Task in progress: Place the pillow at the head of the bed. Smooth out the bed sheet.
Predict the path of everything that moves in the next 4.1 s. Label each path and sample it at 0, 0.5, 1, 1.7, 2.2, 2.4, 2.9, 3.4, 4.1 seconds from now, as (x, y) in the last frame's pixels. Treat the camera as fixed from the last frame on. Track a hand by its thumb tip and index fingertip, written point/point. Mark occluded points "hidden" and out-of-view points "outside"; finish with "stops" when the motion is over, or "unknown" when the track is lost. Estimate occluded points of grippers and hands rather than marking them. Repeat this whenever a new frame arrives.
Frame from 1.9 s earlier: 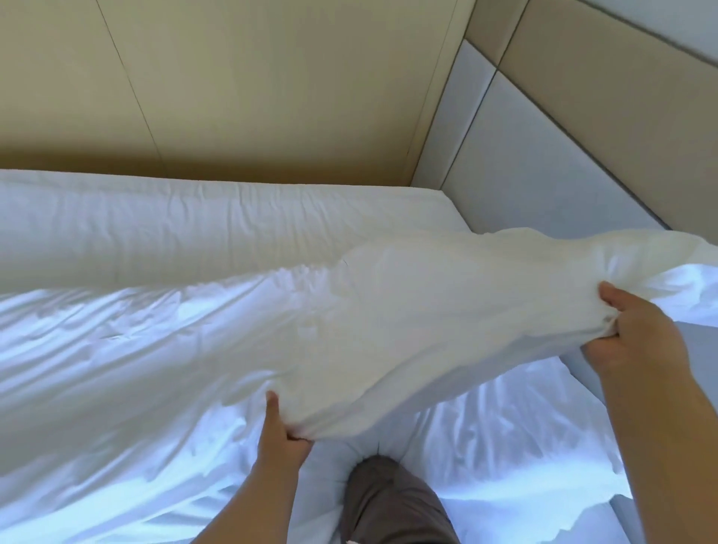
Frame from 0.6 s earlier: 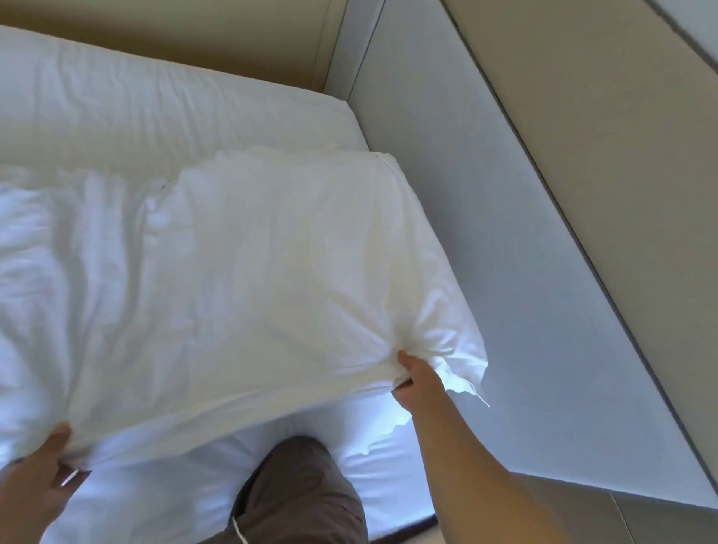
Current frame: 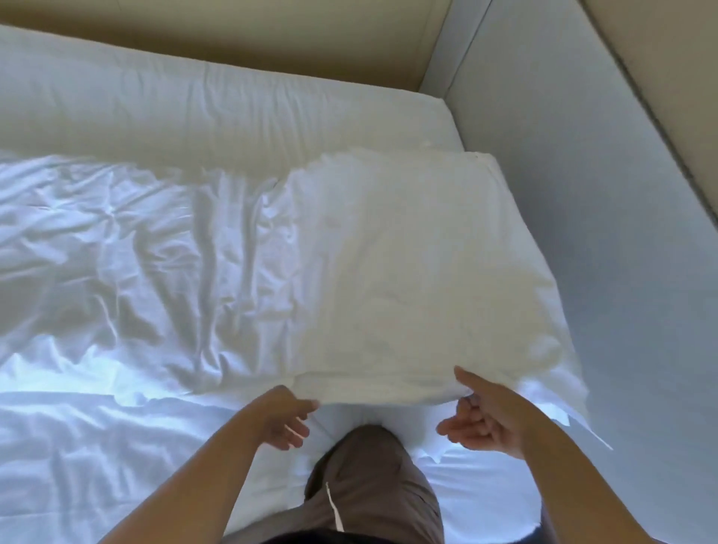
white duvet: (269, 280) (306, 281) (387, 220) (331, 226) outside stops
left hand: (318, 403)/(302, 422) (387, 317)/(368, 279) (455, 228)/(451, 194) (435, 249)/(431, 219) (198, 380)/(194, 329) (40, 454)/(44, 400) outside outside unknown
right hand: (453, 371)/(456, 418) (448, 320)/(471, 287) (447, 325)/(467, 298) (444, 319)/(460, 295) (283, 360)/(308, 323) (178, 427)/(209, 379) outside outside outside

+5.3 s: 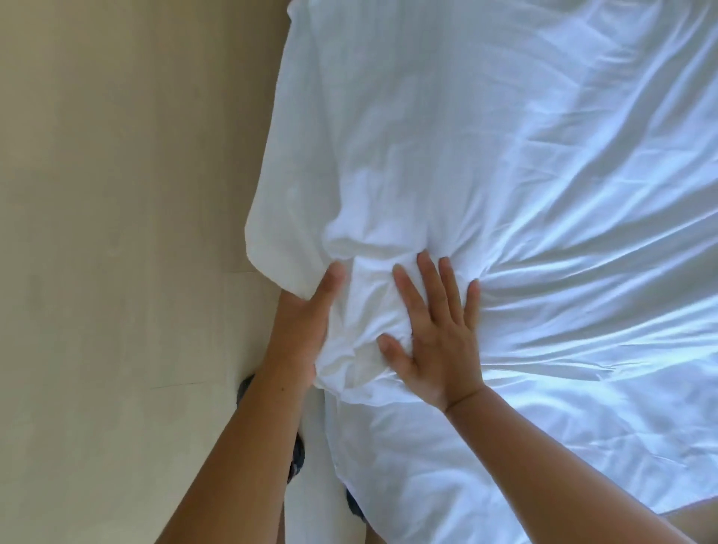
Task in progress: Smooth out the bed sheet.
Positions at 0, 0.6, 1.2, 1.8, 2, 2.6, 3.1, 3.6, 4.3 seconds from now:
white duvet: (494, 191) (573, 179) (591, 192) outside outside outside outside outside (529, 140)
left hand: (343, 259)/(334, 255) (376, 305)/(358, 275) (336, 281)/(276, 283) (663, 350)/(692, 280) (624, 332)/(695, 273) (624, 341)/(676, 291) outside (705, 295)/(660, 262) outside
right hand: (380, 328)/(402, 267) (393, 336)/(420, 254) (382, 316)/(398, 255) outside outside outside outside outside outside

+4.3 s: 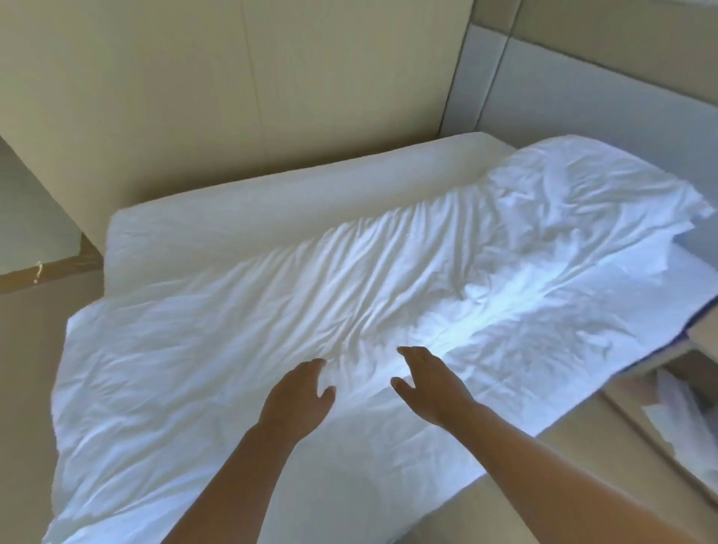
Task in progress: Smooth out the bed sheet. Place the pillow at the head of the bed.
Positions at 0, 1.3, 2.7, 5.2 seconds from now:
white duvet: (376, 297) (376, 297) (667, 153) (458, 264)
left hand: (332, 383)/(323, 355) (700, 236)/(684, 222) (715, 165)/(696, 155) (490, 291)/(457, 302)
right hand: (394, 375)/(402, 343) outside outside (502, 332)/(491, 320)

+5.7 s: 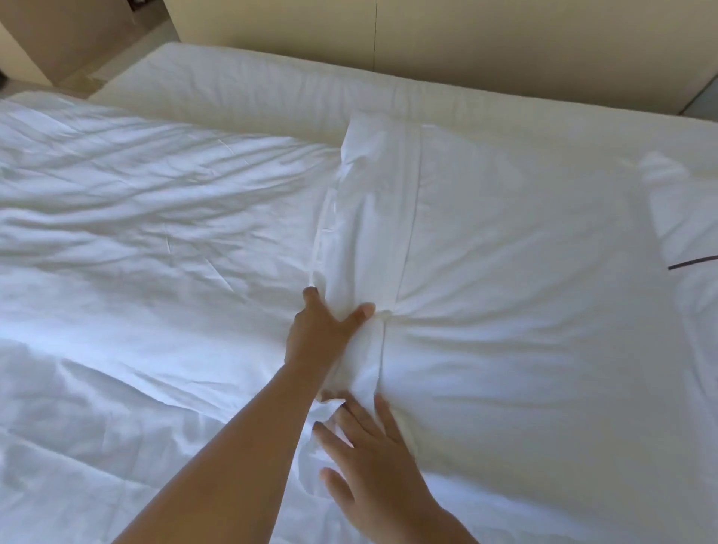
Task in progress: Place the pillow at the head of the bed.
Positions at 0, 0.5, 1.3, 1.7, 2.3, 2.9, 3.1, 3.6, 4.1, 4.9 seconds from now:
white duvet: (370, 269) (399, 292) (447, 271) (429, 266) (398, 261) (410, 261) (413, 269) (438, 285) (377, 285) (216, 217)
left hand: (374, 303)/(325, 302) (360, 298)/(333, 310) (449, 212)/(436, 175) (449, 206)/(435, 176) (471, 300)/(456, 273) (404, 306)/(375, 278) (404, 302)/(377, 275) (426, 237)/(412, 207) (375, 408)/(312, 361) unknown
right hand: (328, 472)/(318, 431) (549, 321)/(577, 280) (493, 325)/(517, 297) (485, 314)/(508, 286) (484, 274)/(485, 238) (509, 219)/(529, 188) (505, 215)/(525, 188) (545, 362)/(574, 322) (579, 522)/(631, 439) outside

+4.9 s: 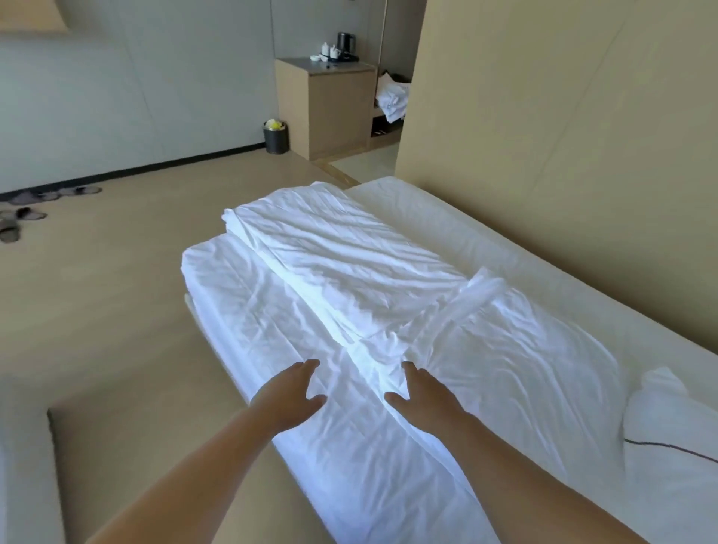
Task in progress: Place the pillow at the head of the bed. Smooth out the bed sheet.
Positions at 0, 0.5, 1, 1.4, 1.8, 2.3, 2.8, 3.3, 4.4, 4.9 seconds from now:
white duvet: (432, 320) (432, 320) (432, 320) (432, 320) (432, 320) (270, 195) (281, 218) (283, 209) (321, 188) (413, 290)
left hand: (325, 393)/(317, 357) (121, 326)/(116, 299) (102, 235)/(99, 220) (104, 191)/(112, 183) (145, 174)/(158, 171) (217, 210)/(213, 210) (239, 229)/(251, 238) (243, 219)/(251, 227) (311, 149)/(320, 154) (381, 305)/(394, 310)
right hand: (385, 392)/(403, 366) (185, 319)/(205, 299) (148, 232)/(165, 225) (142, 197)/(162, 194) (176, 187)/(194, 188) (230, 203)/(244, 200) (240, 230)/(255, 223) (239, 226)/(255, 221) (301, 159)/(319, 166) unknown

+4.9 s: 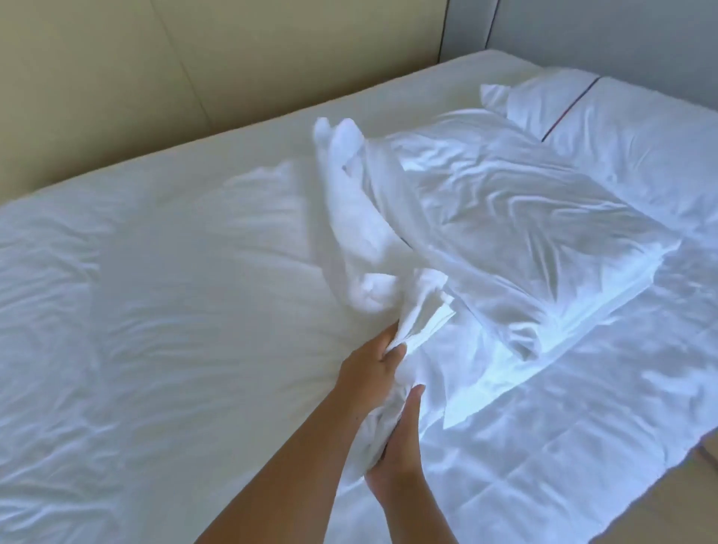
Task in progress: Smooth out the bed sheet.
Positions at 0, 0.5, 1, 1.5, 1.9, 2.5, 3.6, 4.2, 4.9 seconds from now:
white duvet: (381, 269) (386, 289) (338, 308) (330, 298) (333, 296) (328, 289) (372, 269) (382, 294) (329, 307)
left hand: (403, 339)/(407, 317) (413, 361)/(405, 339) (213, 402)/(206, 363) (278, 385)/(250, 358) (246, 403)/(259, 369) (271, 256)/(281, 229) (313, 254)/(328, 222) (348, 248)/(347, 218) (222, 402)/(183, 363)

